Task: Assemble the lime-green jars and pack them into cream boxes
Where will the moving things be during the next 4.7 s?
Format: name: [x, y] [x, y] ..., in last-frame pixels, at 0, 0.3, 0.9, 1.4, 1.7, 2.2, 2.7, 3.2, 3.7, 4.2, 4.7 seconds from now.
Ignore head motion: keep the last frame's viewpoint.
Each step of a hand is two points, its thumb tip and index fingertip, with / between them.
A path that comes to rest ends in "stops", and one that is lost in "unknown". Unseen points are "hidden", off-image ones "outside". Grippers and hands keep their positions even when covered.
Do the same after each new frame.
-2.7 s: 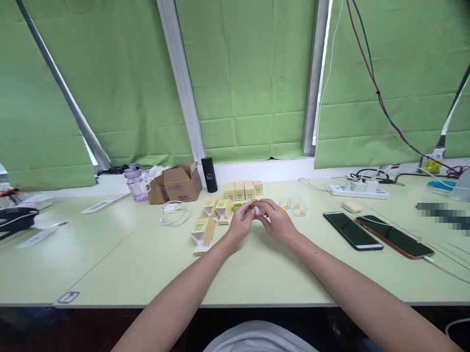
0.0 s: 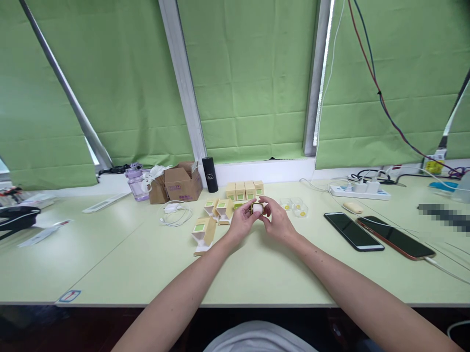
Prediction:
lime-green jar lid: [252, 207] [252, 207] [254, 207] [260, 210] [259, 207] [258, 206] [256, 207] [256, 209] [247, 203] stops
small white insert: [258, 208] [258, 207] [259, 201] [260, 203] hidden hidden hidden hidden [252, 200] stops
clear plastic jar: [303, 210] [303, 210] [303, 210] [303, 210] [303, 210] [303, 210] [303, 210] [303, 210] [298, 209] [284, 214] [261, 221]
left hand: [262, 212]/[257, 199] [261, 212]/[258, 198] [252, 209]/[250, 198] [251, 214]/[263, 204] [256, 214]/[259, 201] [259, 212]/[255, 201] [259, 213]/[253, 199] [260, 217]/[258, 203] [252, 206]/[248, 195] [249, 203]/[245, 195] [247, 203]/[244, 194]
right hand: [263, 216]/[258, 199] [262, 214]/[259, 202] [261, 206]/[262, 199] [263, 202]/[262, 202] [265, 202]/[259, 204] [261, 210]/[259, 207] [263, 207]/[262, 207] [260, 207]/[260, 206] [300, 212]/[301, 208] [287, 216]/[288, 213] [268, 225]/[264, 214]

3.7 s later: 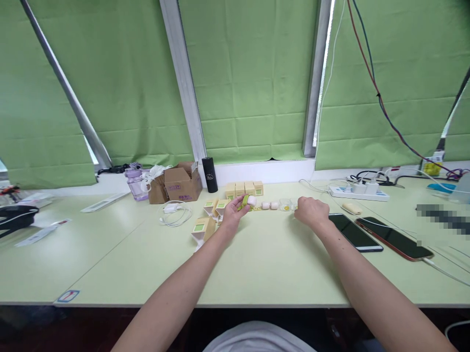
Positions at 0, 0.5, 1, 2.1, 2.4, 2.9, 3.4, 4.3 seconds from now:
small white insert: [252, 200] [250, 199] [249, 199] [246, 197] [246, 198] [247, 198] [251, 202] [259, 211]
clear plastic jar: [297, 209] [283, 214] [260, 222] [264, 212] stops
left hand: [252, 206]/[248, 195] [248, 204]/[245, 195] [247, 203]/[243, 195] [244, 201]/[240, 195] [245, 202]/[241, 194] [247, 203]/[241, 194] [252, 209]/[246, 195] [258, 216]/[257, 202]
right hand: [299, 212]/[300, 209] [287, 216]/[287, 214] [267, 226]/[263, 214] [269, 203]/[263, 206] [269, 202]/[263, 202] [261, 218]/[264, 201] [262, 208]/[264, 205] [264, 211]/[265, 208]

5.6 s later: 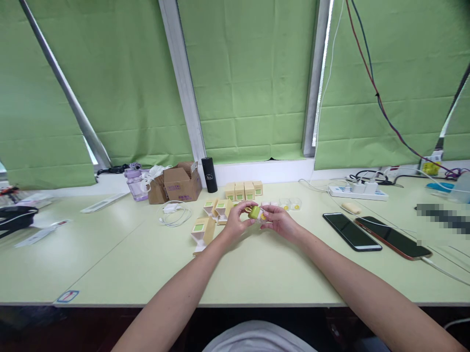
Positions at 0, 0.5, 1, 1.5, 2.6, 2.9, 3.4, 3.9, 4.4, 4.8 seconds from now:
lime-green jar lid: [254, 212] [256, 211] [259, 207] [257, 206] [263, 202] [262, 203] [258, 206] [256, 208] [252, 214] [252, 216]
clear plastic jar: [262, 216] [261, 216] [259, 213] [258, 212] [266, 210] [266, 210] [264, 212] [261, 213] [254, 222] [253, 223]
left hand: [258, 221]/[257, 206] [258, 219]/[256, 201] [257, 213]/[253, 200] [258, 214]/[255, 202] [256, 212]/[256, 204] [256, 211]/[255, 202] [260, 214]/[255, 199] [257, 217]/[256, 202] [253, 222]/[254, 210] [253, 225]/[254, 213]
right hand: [262, 214]/[258, 210] [262, 213]/[260, 207] [261, 212]/[264, 201] [260, 210]/[262, 202] [269, 202]/[266, 200] [269, 202]/[268, 199] [260, 212]/[267, 196] [263, 218]/[264, 196] [274, 214]/[272, 198] [272, 217]/[268, 204]

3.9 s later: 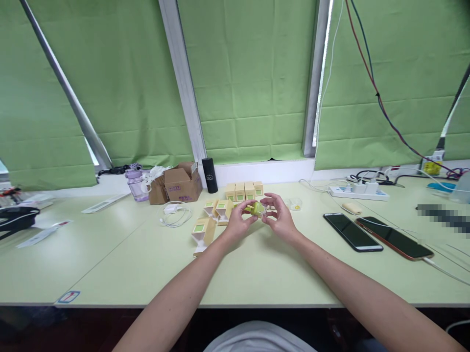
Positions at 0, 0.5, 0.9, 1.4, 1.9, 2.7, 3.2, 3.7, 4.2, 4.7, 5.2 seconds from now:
lime-green jar lid: [256, 208] [253, 214] stops
clear plastic jar: [261, 213] [255, 222] stops
cream box with green label: [203, 234] [203, 234] [203, 234] [203, 234] [203, 234] [205, 245] [242, 188] [262, 195] [259, 200] [255, 210] [253, 210]
left hand: [258, 217]/[257, 202] [254, 223]/[254, 210] [254, 225]/[255, 214] [253, 225]/[253, 209] [216, 213]/[213, 200] [211, 230]/[210, 216] [241, 195]/[240, 189] [256, 208]/[256, 200] [249, 209]/[245, 193] [241, 210]/[246, 201] [247, 212]/[245, 200]
right hand: [264, 218]/[265, 196] [275, 215]/[272, 199] [273, 218]/[269, 205] [273, 218]/[268, 205] [271, 212]/[269, 203] [269, 210]/[267, 201] [259, 210]/[258, 200] [258, 204]/[259, 199] [264, 209]/[263, 196] [268, 214]/[264, 194] [268, 214]/[264, 200]

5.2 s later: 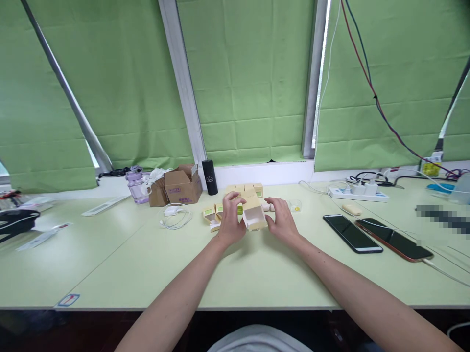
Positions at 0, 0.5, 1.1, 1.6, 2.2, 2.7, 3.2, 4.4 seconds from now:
cream box with green label: [253, 212] [241, 196] [249, 205] [252, 207] stops
left hand: [248, 214]/[246, 202] [247, 208]/[239, 195] [245, 204]/[238, 192] [249, 206]/[239, 196] [249, 206]/[243, 198] [254, 218]/[251, 202] [254, 215]/[250, 202] [256, 214]/[251, 203]

